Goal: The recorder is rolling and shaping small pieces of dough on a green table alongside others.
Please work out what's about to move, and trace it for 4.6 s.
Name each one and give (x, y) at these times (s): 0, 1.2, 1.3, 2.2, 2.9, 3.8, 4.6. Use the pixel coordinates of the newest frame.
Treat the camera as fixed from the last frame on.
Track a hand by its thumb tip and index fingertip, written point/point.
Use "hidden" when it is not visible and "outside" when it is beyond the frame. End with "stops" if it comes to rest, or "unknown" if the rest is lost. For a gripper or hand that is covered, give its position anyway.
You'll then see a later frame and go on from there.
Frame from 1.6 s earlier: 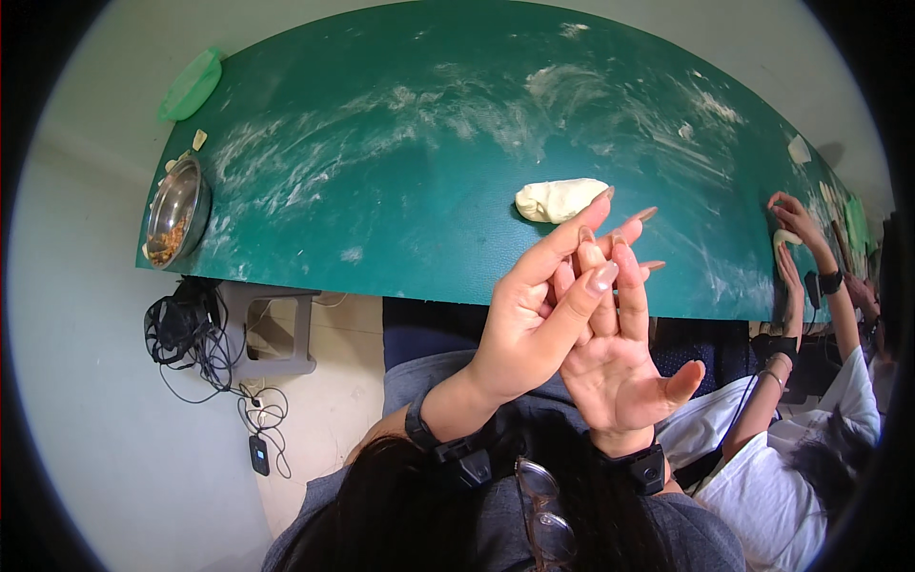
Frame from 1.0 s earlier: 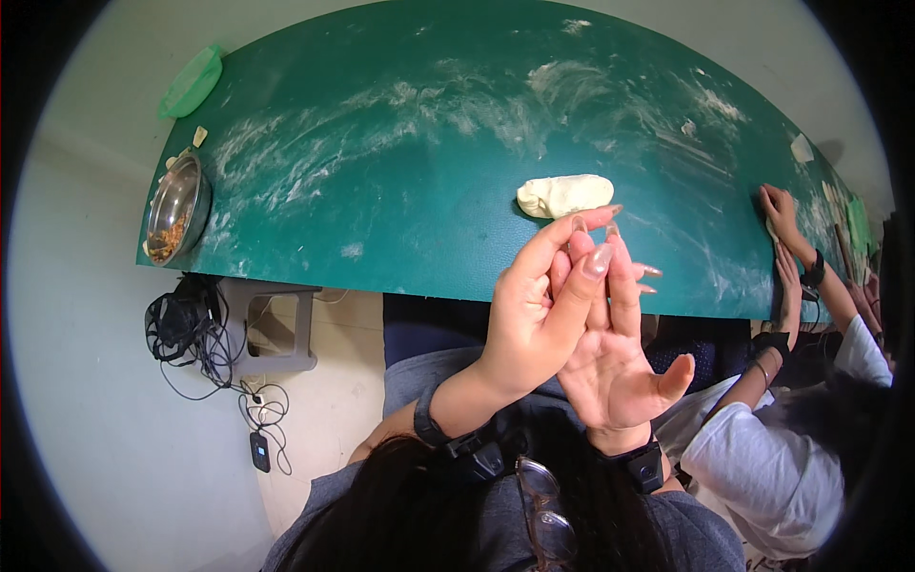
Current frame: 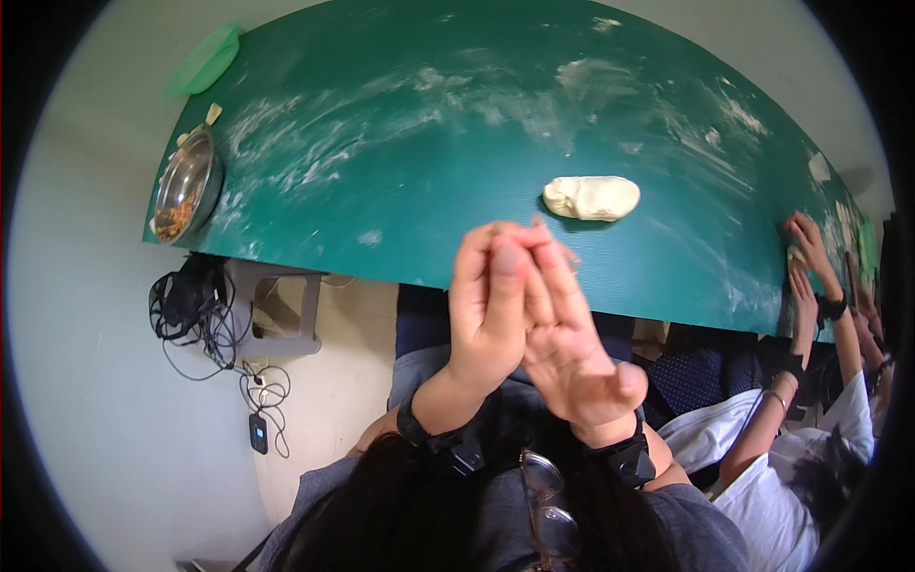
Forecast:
left hand: (499, 258)/(530, 236) (356, 344)/(374, 322) (347, 348)/(372, 335) (338, 331)/(359, 289) (324, 341)/(373, 348) (337, 348)/(356, 301) (321, 351)/(359, 339)
right hand: (633, 377)/(526, 233) (450, 309)/(386, 287) (445, 313)/(383, 289) (462, 314)/(402, 265) (455, 328)/(390, 271) (471, 307)/(386, 266) (418, 346)/(385, 280)

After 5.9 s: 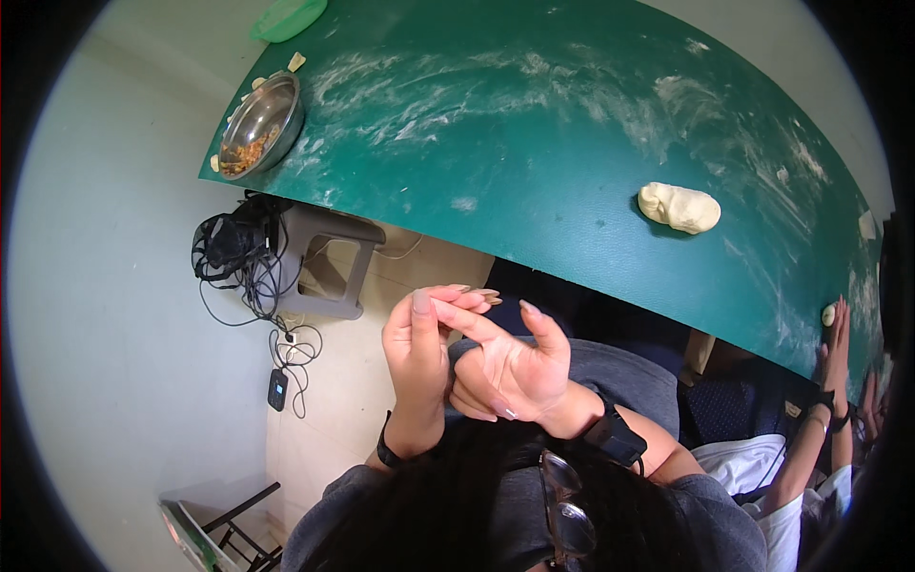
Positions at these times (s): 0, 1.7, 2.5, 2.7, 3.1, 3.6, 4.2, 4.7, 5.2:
large piece of pale dough: (679, 207) (679, 207) (679, 207) (679, 207) (679, 207) (679, 207) (679, 207) (676, 206) (671, 233)
left hand: (409, 295)/(450, 282) (439, 308)/(487, 319) (456, 291)/(504, 312) (475, 291)/(517, 307) (451, 290)/(497, 316) (424, 298)/(468, 317) (387, 265)/(403, 277) (666, 213)/(684, 168) (657, 259)/(666, 207)
right hand: (528, 295)/(426, 298) (547, 328)/(448, 311) (557, 324)/(472, 306) (570, 315)/(486, 284) (552, 322)/(486, 332) (508, 320)/(435, 290) (580, 283)/(584, 263) (688, 213)/(706, 188) (674, 267)/(692, 223)

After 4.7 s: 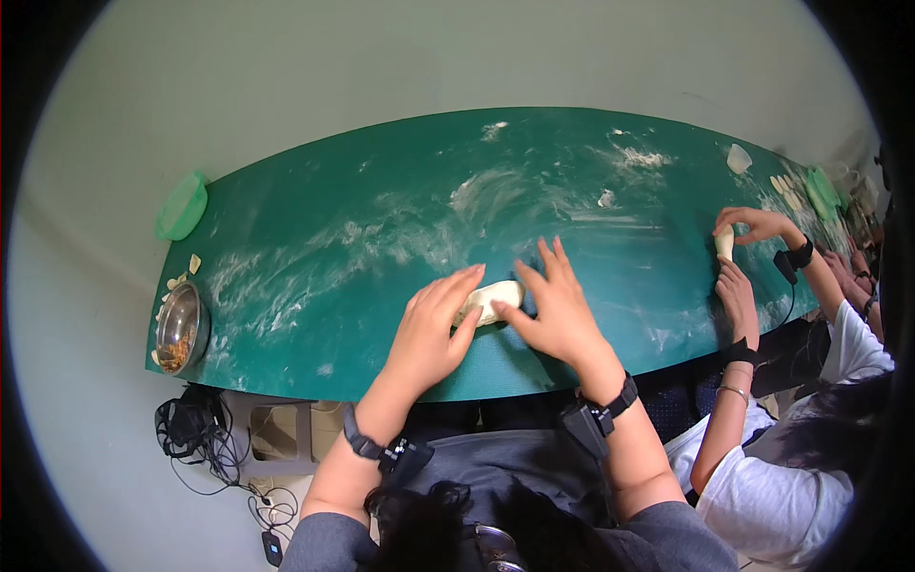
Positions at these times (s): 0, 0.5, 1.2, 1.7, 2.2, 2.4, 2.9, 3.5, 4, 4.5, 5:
large piece of pale dough: (489, 302) (495, 325) (487, 286) (466, 234) (468, 268) (460, 275) (466, 252) (464, 234) (471, 238) (469, 212) (462, 215)
left hand: (476, 314)/(477, 270) (490, 352)/(482, 306) (488, 314)/(456, 248) (439, 221)/(443, 204) (455, 218)/(449, 196) (452, 232)/(438, 202) (448, 196)/(429, 166) (450, 261)/(459, 223) (468, 202)/(454, 182) (456, 174)/(441, 150) (462, 184)/(461, 169)
right hand: (506, 300)/(520, 266) (510, 350)/(513, 306) (491, 285)/(503, 268) (470, 205)/(489, 194) (460, 214)/(465, 187) (450, 225)/(459, 195) (451, 190)/(464, 158) (471, 254)/(463, 223) unknown

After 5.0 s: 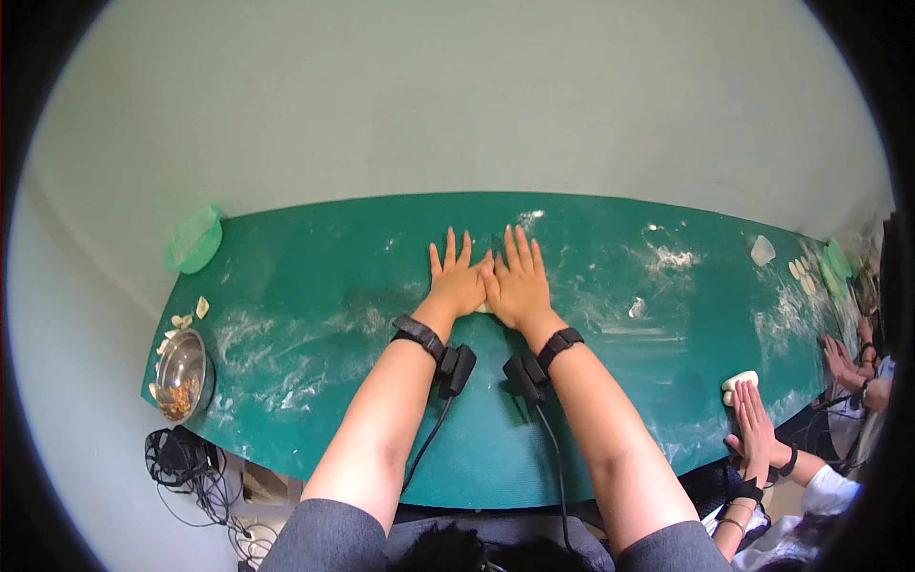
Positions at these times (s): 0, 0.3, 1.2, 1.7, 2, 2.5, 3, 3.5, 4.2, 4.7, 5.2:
large piece of pale dough: (485, 305) (479, 352) (487, 328) (495, 313) (479, 309) (474, 332) (519, 345) (510, 345) (503, 338) (514, 335) (506, 348)
left hand: (487, 272)/(486, 253) (484, 313)/(487, 292) (486, 299)/(478, 275) (486, 274)/(476, 236) (465, 300)/(465, 279) (462, 350)/(455, 311) (519, 422)/(506, 355) (549, 427)/(510, 367) (547, 422)/(517, 362) (524, 426)/(499, 375) (519, 428)/(492, 373)
right hand: (482, 270)/(492, 248) (485, 336)/(493, 303) (482, 335)/(485, 289) (501, 307)/(499, 263) (489, 312)/(499, 293) (486, 341)/(499, 318) (512, 286)/(530, 306) (480, 281)/(504, 300) (497, 354)/(514, 309) (503, 265)/(514, 283) (483, 286)/(499, 290)

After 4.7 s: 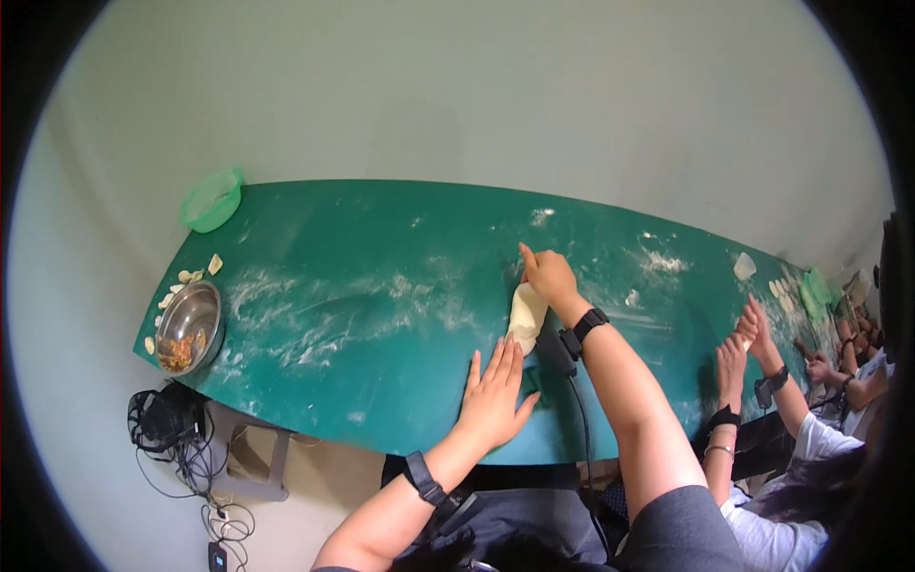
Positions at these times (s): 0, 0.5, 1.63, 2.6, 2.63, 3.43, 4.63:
left hand: (533, 395)/(514, 345) (528, 397)/(508, 342) (534, 401)/(515, 349) (547, 397)/(524, 346) (546, 395)/(523, 345) (535, 373)/(520, 332) (542, 378)/(523, 334)
right hand: (519, 253)/(526, 271) (502, 268)/(514, 274) (514, 268)/(520, 259) (516, 250)/(519, 234) (516, 250)/(520, 234) (527, 277)/(532, 274) (508, 275)/(521, 273)

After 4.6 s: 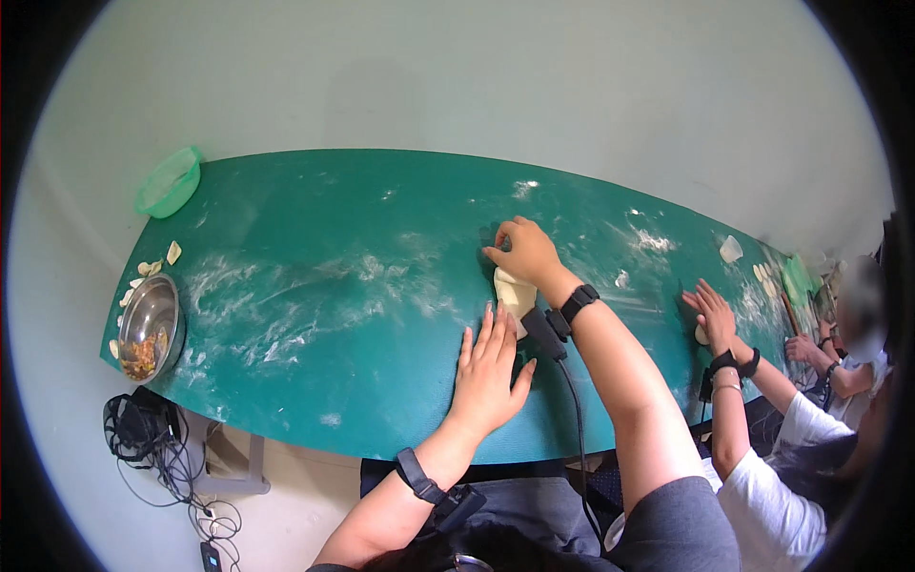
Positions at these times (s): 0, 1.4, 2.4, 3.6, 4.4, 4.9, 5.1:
large piece of pale dough: (513, 293) (514, 300) (526, 334) (533, 311) (528, 300) (534, 291) (527, 302)
left hand: (529, 366)/(508, 319) (525, 356)/(511, 319) (528, 369)/(494, 306) (543, 379)/(529, 333) (534, 373)/(515, 332) (534, 368)/(523, 335) (529, 366)/(519, 337)
right hand: (489, 253)/(503, 250) (484, 256)/(484, 230) (501, 312)/(530, 301) (525, 273)/(524, 269) (517, 246)/(527, 268) (513, 230)/(528, 258) (511, 240)/(532, 269)

